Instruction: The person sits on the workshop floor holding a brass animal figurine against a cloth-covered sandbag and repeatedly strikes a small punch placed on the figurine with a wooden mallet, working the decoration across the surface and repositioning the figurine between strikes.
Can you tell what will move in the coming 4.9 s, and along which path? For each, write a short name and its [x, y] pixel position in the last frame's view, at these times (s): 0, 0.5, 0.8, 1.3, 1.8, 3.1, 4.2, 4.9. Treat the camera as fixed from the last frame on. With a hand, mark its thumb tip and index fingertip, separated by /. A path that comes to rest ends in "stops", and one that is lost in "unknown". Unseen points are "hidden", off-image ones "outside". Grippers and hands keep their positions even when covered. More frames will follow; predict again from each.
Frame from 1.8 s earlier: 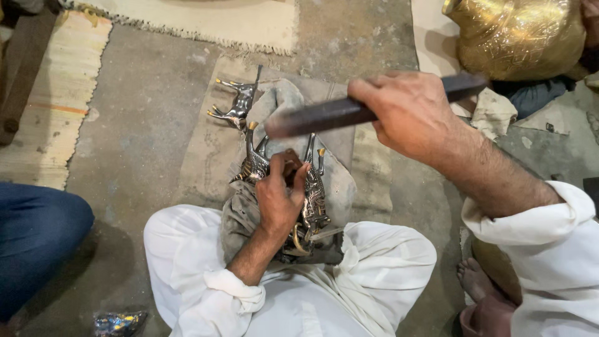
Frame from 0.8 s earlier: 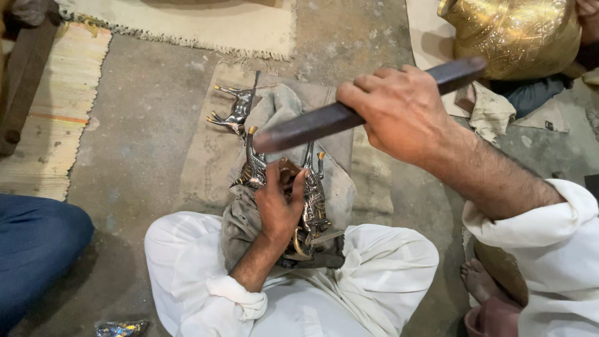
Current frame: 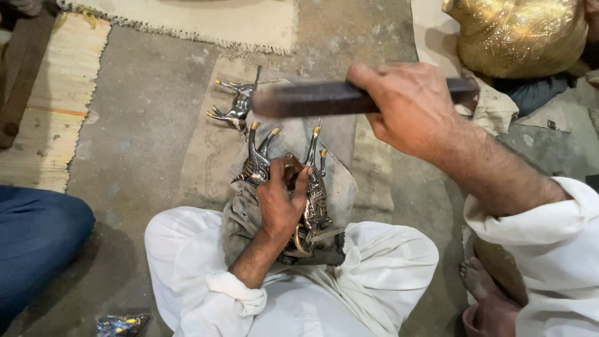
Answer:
dark wooden mallet: [365, 97] [365, 92] [389, 103] [386, 105] [375, 106] [393, 170] [413, 164] [379, 167]
small brown punch: [291, 166] [292, 164] [294, 166] [296, 167] [297, 164] [333, 165] [335, 165] [320, 149]
left hand: [306, 168]/[294, 164] [309, 169]/[294, 161] [308, 168]/[294, 164] [312, 170]/[296, 160] [313, 171]/[297, 161] [330, 179]/[335, 158] [327, 178]/[339, 159] [319, 164]/[320, 136]
right hand: [366, 106]/[354, 86] [367, 103]/[356, 81] [377, 108]/[359, 99] [379, 111]/[367, 107] [374, 114]/[363, 103] [407, 183]/[408, 166] [403, 180]/[419, 166] [376, 192]/[384, 178]

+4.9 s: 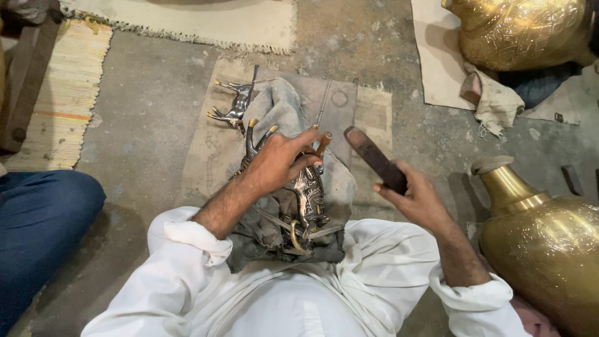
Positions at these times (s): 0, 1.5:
right hand: [378, 190]/[387, 175] [400, 184]/[399, 167]

